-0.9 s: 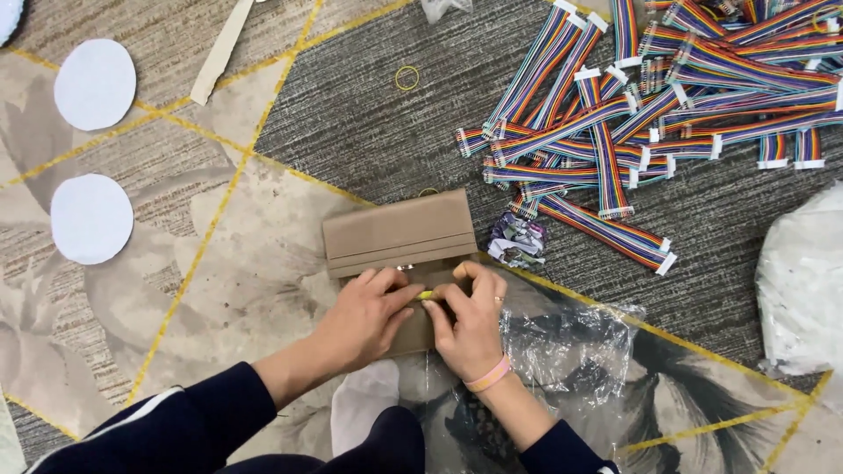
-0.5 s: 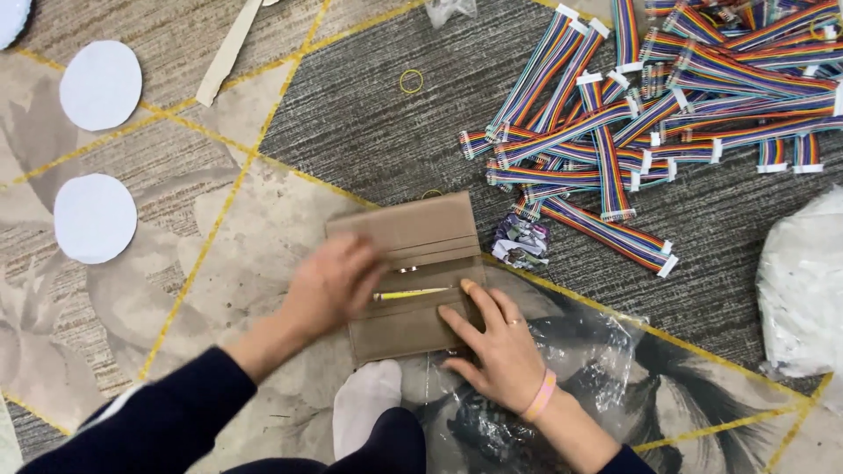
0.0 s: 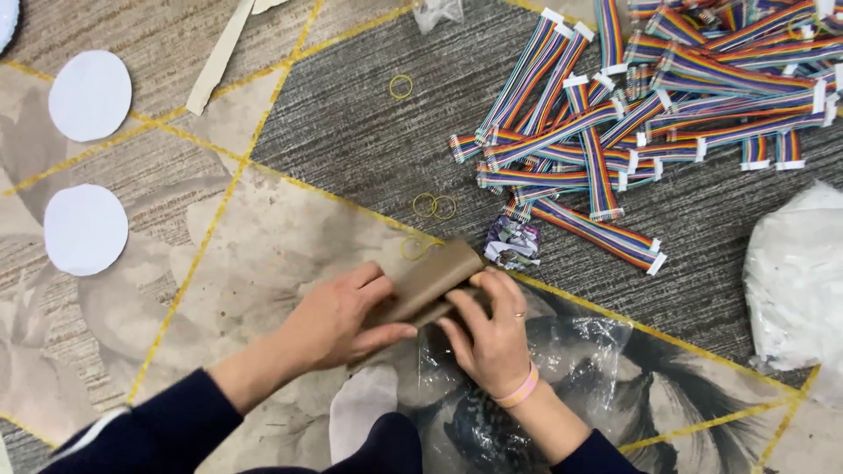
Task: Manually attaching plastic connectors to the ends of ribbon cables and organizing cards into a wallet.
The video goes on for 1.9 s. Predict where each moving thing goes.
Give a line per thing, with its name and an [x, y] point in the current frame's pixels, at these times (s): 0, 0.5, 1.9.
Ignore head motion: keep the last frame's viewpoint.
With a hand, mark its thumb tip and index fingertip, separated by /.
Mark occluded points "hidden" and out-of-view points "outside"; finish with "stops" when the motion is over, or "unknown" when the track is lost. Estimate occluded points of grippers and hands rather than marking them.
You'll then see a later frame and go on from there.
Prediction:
brown leather wallet: [419, 290] [396, 277] [339, 243]
crumpled translucent plastic bag: [437, 13] [437, 13] outside
left hand: [410, 336]/[388, 303] [365, 305]/[370, 273] [281, 103]/[262, 102]
right hand: [443, 320]/[451, 292] [427, 288]/[441, 232] [526, 240]/[523, 232]

